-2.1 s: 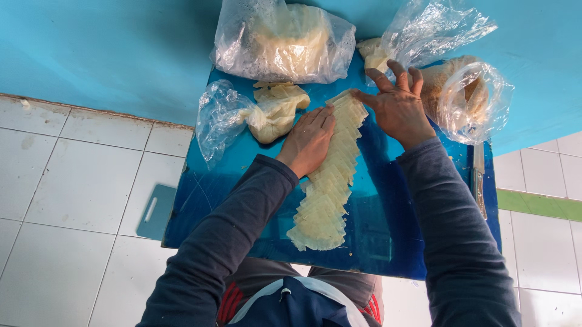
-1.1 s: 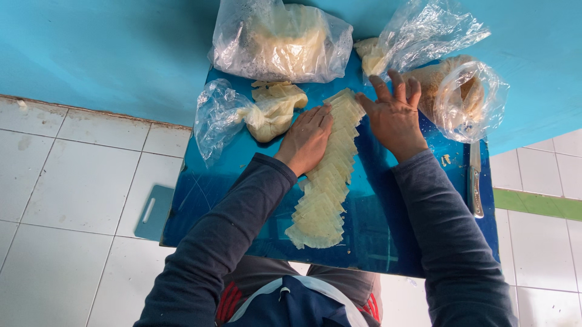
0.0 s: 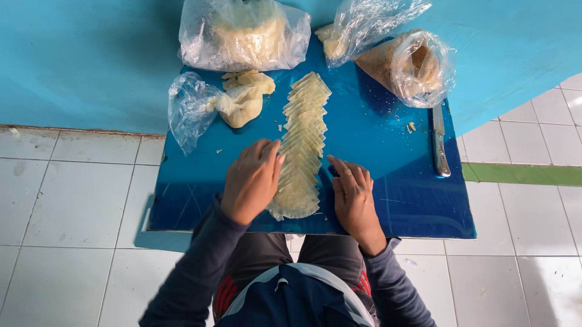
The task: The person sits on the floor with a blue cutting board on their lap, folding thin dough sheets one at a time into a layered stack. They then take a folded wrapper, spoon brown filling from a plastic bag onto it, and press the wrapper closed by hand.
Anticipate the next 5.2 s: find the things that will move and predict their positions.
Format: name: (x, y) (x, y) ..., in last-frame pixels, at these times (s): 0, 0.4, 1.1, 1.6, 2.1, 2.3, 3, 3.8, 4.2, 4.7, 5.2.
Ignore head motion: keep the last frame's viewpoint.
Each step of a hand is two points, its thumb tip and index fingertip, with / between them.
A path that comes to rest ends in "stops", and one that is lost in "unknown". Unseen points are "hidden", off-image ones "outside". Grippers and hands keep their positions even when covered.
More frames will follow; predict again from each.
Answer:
small stack of dough wrappers: (295, 193) (295, 193) (295, 193) (300, 185) (299, 188) (299, 187) (298, 188) (298, 189) (326, 164) (357, 103) (353, 103)
left hand: (282, 159)/(277, 143) (276, 181)/(271, 166) (285, 169)/(280, 156) (287, 164)/(284, 159) (293, 171)/(291, 154) (292, 173)/(286, 150) (292, 182)/(296, 151) (290, 188)/(293, 155) (320, 165)/(324, 132) (357, 89)/(365, 62) (288, 136)/(287, 125)
right hand: (337, 179)/(331, 157) (344, 178)/(339, 155) (325, 180)/(322, 154) (316, 177)/(318, 152) (311, 176)/(324, 145) (313, 171)/(325, 142) (308, 180)/(313, 150) (308, 182)/(314, 152) (345, 158)/(354, 128) (373, 95)/(383, 69) (338, 153)/(338, 127)

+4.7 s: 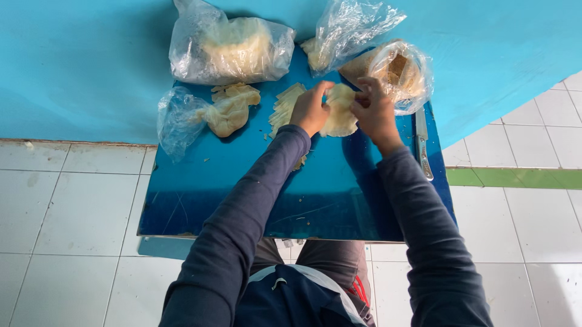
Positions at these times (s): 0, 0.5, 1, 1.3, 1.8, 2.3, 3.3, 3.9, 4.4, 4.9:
single dough wrapper: hidden (285, 155) (274, 153) (273, 150) (288, 149) (320, 150) (301, 196) stops
small clear plastic spoon: hidden hidden hidden hidden hidden hidden hidden (410, 72) (405, 87) (406, 82)
left hand: (333, 98)/(338, 73) (266, 145)/(264, 134) (267, 159)/(263, 154) (267, 157)/(262, 150) (267, 161)/(262, 156) (271, 181)/(272, 168) (290, 195)/(285, 188) stops
right hand: (351, 103)/(359, 79) (313, 160)/(310, 135) (275, 168)/(267, 144) (276, 156)/(273, 139) (306, 137)/(309, 119) (331, 150)/(337, 138) (423, 103)/(430, 91) (424, 83)/(421, 77) (415, 88)/(414, 87) (400, 78)/(393, 71)

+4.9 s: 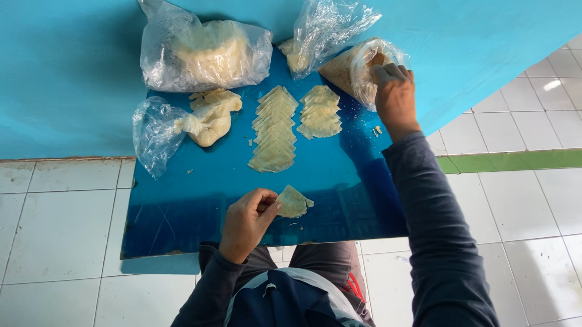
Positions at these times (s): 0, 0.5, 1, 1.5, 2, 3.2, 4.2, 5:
left hand: (280, 205)/(275, 199) (280, 204)/(276, 197) (279, 204)/(276, 197) (279, 204)/(276, 198) (279, 202)/(275, 193) (286, 163)/(283, 159) stops
right hand: (381, 77)/(374, 71) (407, 83)/(401, 77) (399, 84)/(396, 78) (391, 77)/(388, 68) (396, 80)/(399, 74) (363, 94)/(372, 83) (367, 95)/(375, 79) (370, 93)/(373, 85)

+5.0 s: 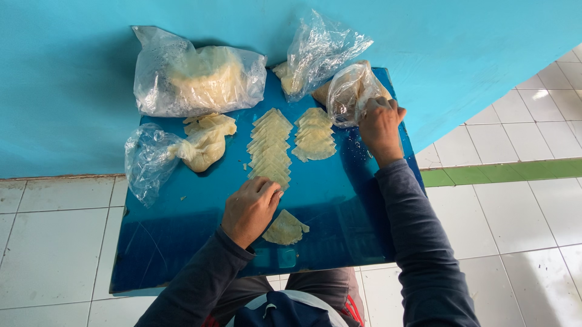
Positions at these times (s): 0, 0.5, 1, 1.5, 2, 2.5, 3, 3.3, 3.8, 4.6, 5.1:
plastic bag of brown filling: (353, 94) (356, 96) (357, 93) (357, 94) (361, 100) (374, 95) (373, 93) (381, 85) (370, 95) stops
left hand: (281, 194)/(277, 189) (282, 194)/(277, 189) (281, 194)/(277, 189) (282, 194)/(276, 189) (328, 144)/(318, 138) (362, 85)/(352, 87) (353, 67)/(350, 70) (361, 54)/(359, 57) (344, 91)/(344, 93) (359, 68)/(360, 74) (369, 90)/(346, 75)
right hand: (364, 117)/(367, 108) (367, 119)/(372, 114) (377, 120)/(387, 80) (367, 113)/(370, 98) (378, 112)/(383, 109) (417, 88)/(412, 91) (425, 78)/(421, 82) (433, 81)/(429, 85) (416, 100)/(410, 87) (399, 95)/(401, 87) (390, 127)/(387, 120)

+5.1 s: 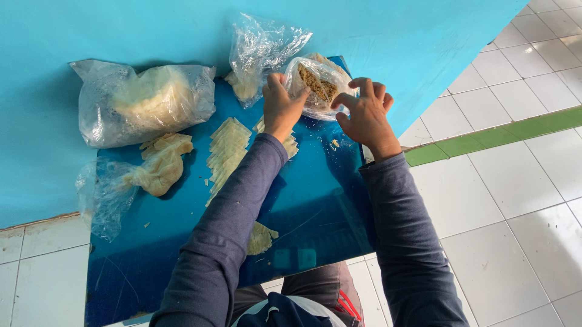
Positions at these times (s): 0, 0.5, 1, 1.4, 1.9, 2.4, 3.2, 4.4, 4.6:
small clear plastic spoon: hidden hidden hidden (329, 95) (333, 104) (336, 105) (261, 243) (250, 243) (292, 162)
left hand: (310, 84)/(284, 73) (300, 107)/(309, 104) (242, 185)/(237, 177) (240, 249)/(225, 240) (242, 248)/(233, 248) (229, 252)/(221, 243) (218, 258)/(211, 254) (213, 262)/(207, 257) (211, 261)/(207, 257)
right hand: (341, 118)/(336, 110) (343, 95)/(340, 91) (338, 89)/(340, 84) (346, 101)/(342, 93) (344, 105)/(343, 103) (361, 108)/(354, 105) (286, 241)/(279, 237) (284, 242)/(271, 248) (329, 181)/(319, 181)

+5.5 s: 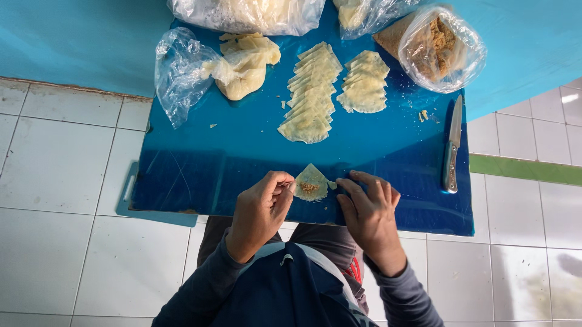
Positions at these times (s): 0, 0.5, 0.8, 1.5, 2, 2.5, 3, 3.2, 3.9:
single dough wrapper: (311, 183) (311, 183) (311, 182) (311, 178) (310, 176) (311, 174) (309, 174) (309, 174) (310, 169)
left hand: (293, 187)/(291, 181) (296, 187)/(296, 179) (303, 188)/(302, 179) (306, 194)/(306, 181) (307, 196)/(307, 182) (307, 196)/(305, 183) (306, 189)/(308, 177) (308, 182)/(306, 175) (306, 172)/(302, 166)
right hand: (339, 195)/(341, 179) (331, 193)/(327, 180) (325, 192)/(323, 179) (316, 193)/(320, 182) (316, 205)/(314, 185) (312, 202)/(313, 183) (317, 190)/(313, 180) (315, 183)/(315, 177) (319, 190)/(308, 174)

